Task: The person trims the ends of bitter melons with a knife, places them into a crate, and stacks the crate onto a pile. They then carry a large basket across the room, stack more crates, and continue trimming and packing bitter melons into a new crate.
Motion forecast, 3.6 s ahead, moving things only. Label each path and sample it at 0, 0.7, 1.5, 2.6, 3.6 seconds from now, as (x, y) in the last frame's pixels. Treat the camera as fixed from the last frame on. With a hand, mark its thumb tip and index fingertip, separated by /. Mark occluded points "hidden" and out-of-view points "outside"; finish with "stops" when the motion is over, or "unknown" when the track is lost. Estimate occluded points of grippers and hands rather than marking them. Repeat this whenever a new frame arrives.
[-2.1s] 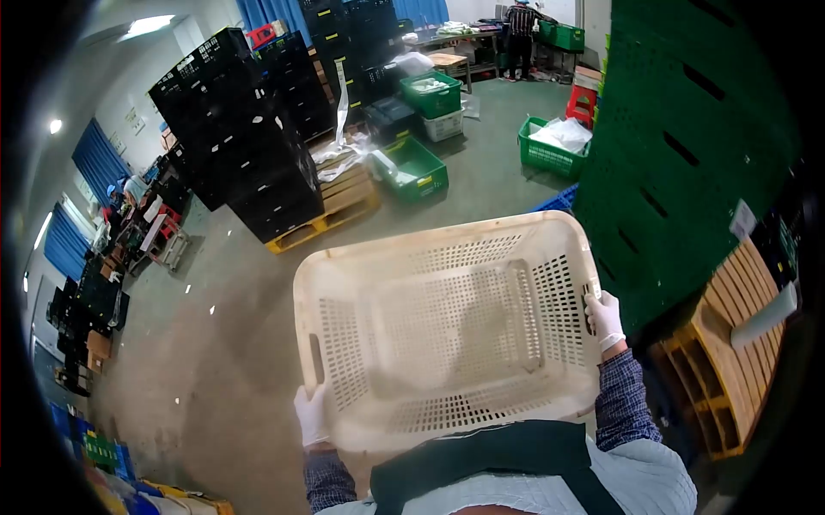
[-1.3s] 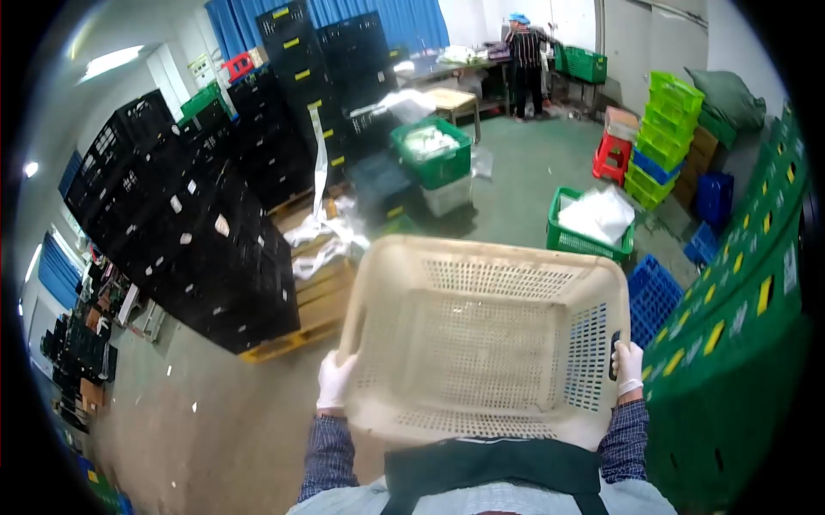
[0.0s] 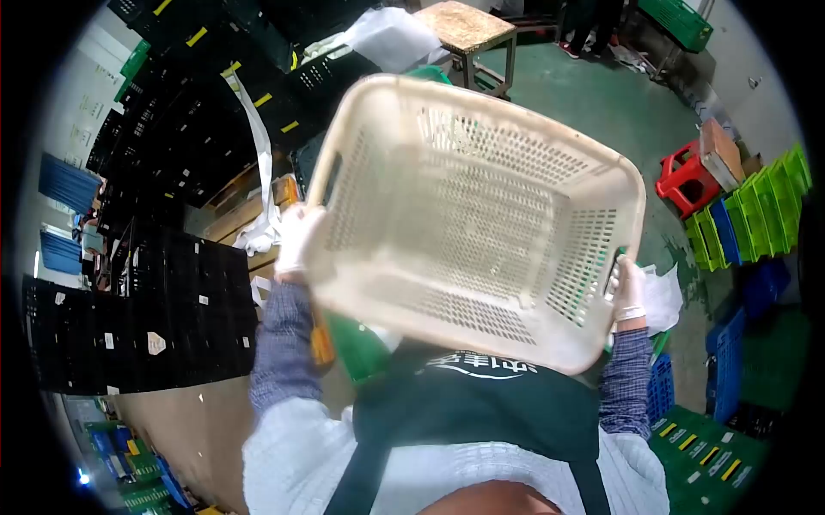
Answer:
cream plastic basket: (470, 225) (412, 135) (388, 127) (372, 151) (372, 151)
left hand: (323, 214)/(320, 214) (351, 32)/(347, 32) (428, 51)/(415, 54) (486, 75)/(459, 68) outside
right hand: (622, 256)/(620, 263) (441, 143)/(445, 145) (505, 118)/(498, 124) (569, 8)/(566, 12) outside

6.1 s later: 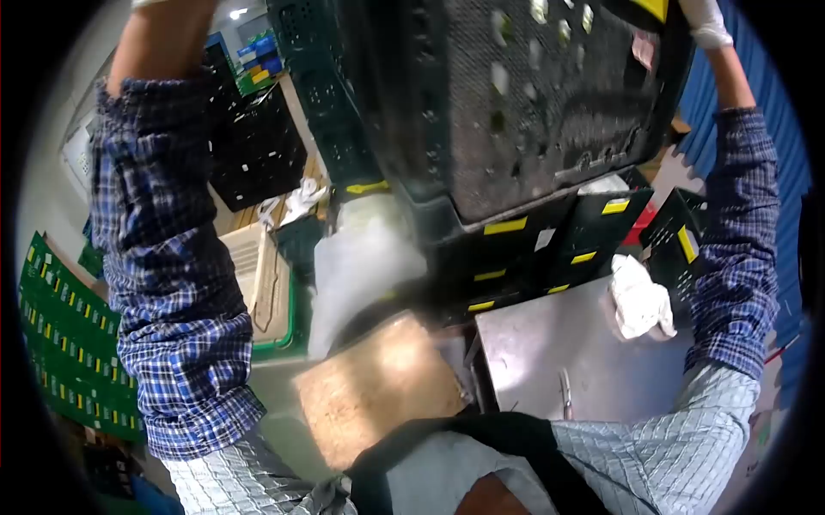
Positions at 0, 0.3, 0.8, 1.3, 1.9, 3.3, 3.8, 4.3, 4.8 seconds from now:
dark crate of bitter melons with yellow handles: hidden (511, 91) (629, 141) (488, 77) (413, 150) (413, 351) (403, 359) (425, 339) (425, 339)
curved knife: (566, 394) (566, 394) (566, 394) (566, 394) (566, 394) (566, 394) (566, 394) (566, 394) (643, 333)
bitter melon in foam net: hidden hidden hidden hidden hidden (370, 359) (370, 359) (370, 359) (386, 368)

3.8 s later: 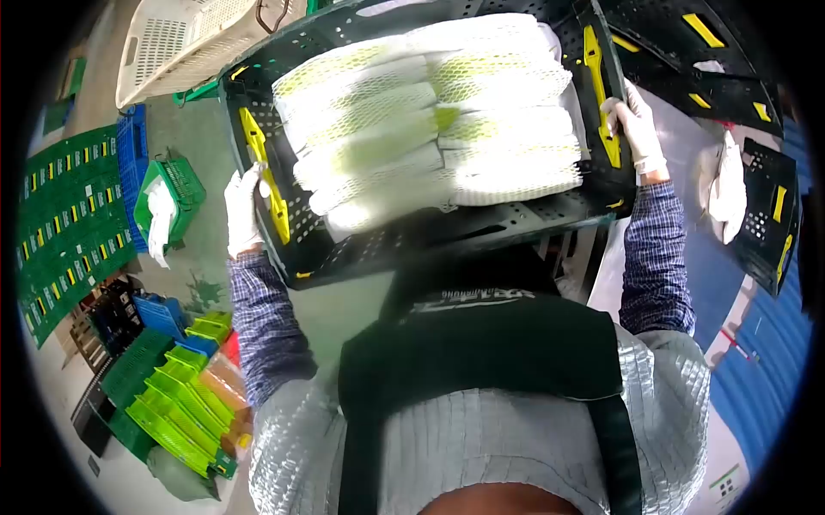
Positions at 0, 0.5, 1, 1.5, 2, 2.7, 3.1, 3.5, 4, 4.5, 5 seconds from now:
dark crate of bitter melons with yellow handles: (425, 135) (464, 121) stops
curved knife: (564, 229) (564, 229) (649, 218) (674, 227) (720, 250) (665, 231) (659, 222) (653, 236) (645, 216) (556, 133) (513, 242)
bitter melon in foam net: (371, 145) (371, 145) (407, 153) (694, 277) (729, 350) outside outside stops
bitter melon in foam net: (363, 116) (363, 116) (363, 116) (363, 116) (363, 116) (363, 116) (363, 116) (367, 120) (373, 125) (619, 216) (633, 186)
left hand: (255, 165)/(257, 164) (379, 160)/(375, 121) (385, 175)/(371, 132) (614, 215)/(555, 104) (686, 324)/(693, 255) outside (393, 58)/(384, 43) (382, 141)/(361, 101) (386, 137)/(366, 96) (567, 244)/(587, 171) (621, 225)/(626, 169)
right hand: (612, 104)/(610, 79) (648, 258)/(660, 245) (645, 259)/(659, 255) (668, 248)/(669, 242) (730, 319)/(750, 294) (663, 258)/(668, 240) (646, 244)/(646, 224) (635, 259)/(634, 240) (633, 255)/(635, 235) (679, 254)/(703, 239) (626, 314)/(632, 313)

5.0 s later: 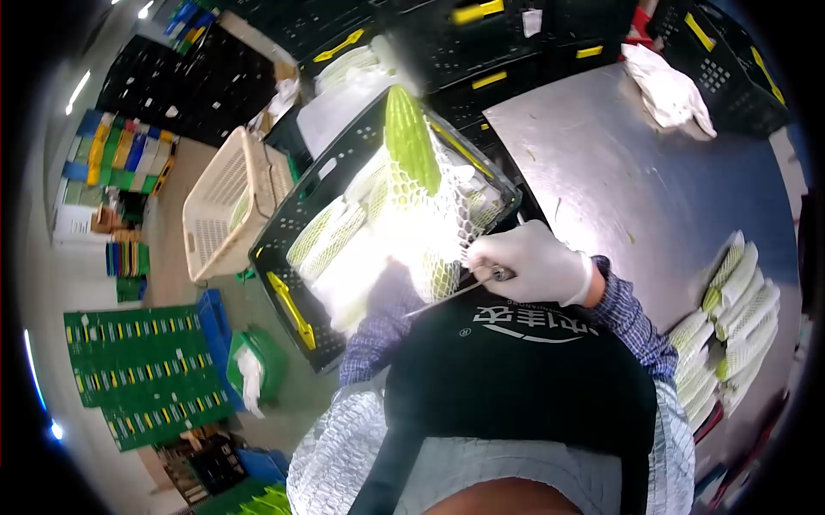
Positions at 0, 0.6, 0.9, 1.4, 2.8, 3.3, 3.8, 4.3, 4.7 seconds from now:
curved knife: (458, 291) (470, 277) (511, 249) (505, 226) (325, 262) (346, 241) (357, 289) (363, 311) (375, 295)
bitter melon in foam net: (423, 191) (443, 192) (339, 184) (228, 215) hidden hidden hidden hidden hidden
bitter melon in foam net: (333, 242) (333, 242) (333, 242) (333, 242) (367, 229) (387, 218) (392, 205) (354, 212) (359, 210)
left hand: (443, 220)/(451, 181) (426, 214)/(446, 181) (325, 206)/(360, 179) (309, 222)/(304, 217) (376, 262)/(360, 217) (391, 282)/(371, 215) (399, 267)/(379, 209) (374, 260)/(358, 209) (360, 249)/(346, 207)
right hand: (487, 277)/(480, 270) (492, 267)/(492, 259) (490, 251)/(477, 225) (499, 245)/(491, 230) (356, 233)/(348, 207) (382, 230)/(387, 224) (401, 251)/(381, 229) (392, 286)/(383, 281) (390, 282)/(385, 276)

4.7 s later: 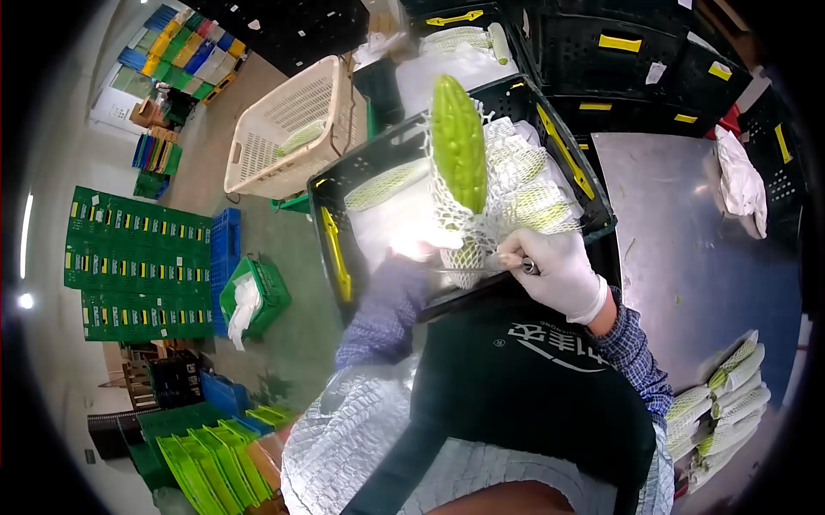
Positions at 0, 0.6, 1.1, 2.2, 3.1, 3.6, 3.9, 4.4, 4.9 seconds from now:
curved knife: (490, 268) (643, 137) (616, 133) (618, 184) (454, 270) (481, 274) (473, 287) (511, 267) (604, 240)
bitter melon in foam net: (460, 178) (499, 192) (496, 203) (306, 111) hidden hidden hidden hidden hidden
bitter melon in foam net: (385, 185) (385, 185) (385, 185) (406, 191) (445, 187) (447, 182) (443, 180) (302, 104) (318, 133)
left hand: (475, 215)/(464, 168) (494, 250)/(492, 179) (490, 256)/(481, 191) (398, 201)/(385, 181) (473, 206)/(462, 173) (460, 213)/(452, 162) (439, 204)/(439, 182) (285, 108)/(298, 113) (438, 251)/(425, 244)
right hand: (510, 260)/(511, 251) (581, 175)/(565, 156) (573, 179)/(565, 170) (582, 204)/(573, 203) (484, 234)/(496, 213) (513, 242)/(513, 230) (504, 261)/(499, 243) (526, 251)/(521, 220) (584, 247)/(586, 228)

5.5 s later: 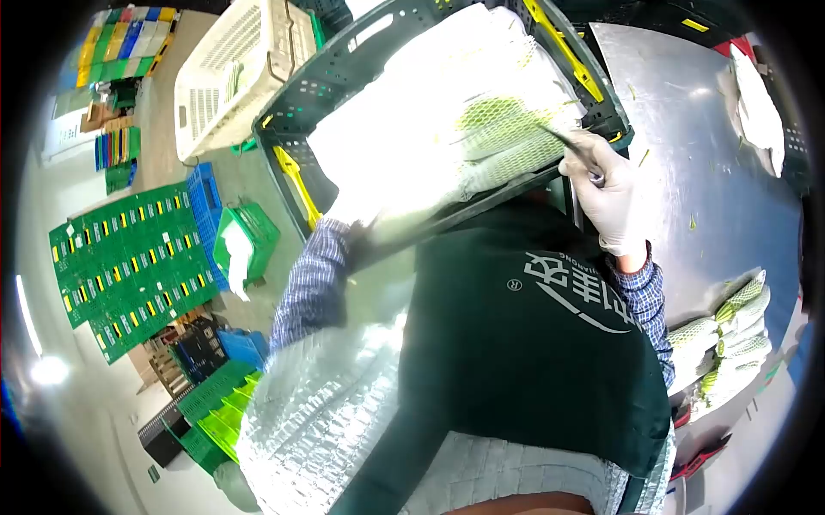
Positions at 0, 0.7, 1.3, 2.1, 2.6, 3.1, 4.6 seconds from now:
curved knife: (576, 152) (456, 168) (449, 212) (701, 43) (471, 117) (595, 47) hidden
bitter melon in foam net: (393, 180) (486, 145) (486, 102) (393, 82) (442, 97) (457, 94) (675, 339)
left hand: (385, 189)/(381, 171) (475, 129)/(469, 97) (481, 144)/(477, 96) (426, 109)/(422, 73) (426, 98)/(434, 77) (418, 82)/(447, 71) (450, 84)/(430, 70)
right hand: (566, 160)/(563, 132) (517, 153)/(517, 108) (497, 179)/(484, 158) (614, 62)/(604, 8) (539, 113)/(516, 75) (584, 105)/(574, 83) (664, 400)/(670, 412)

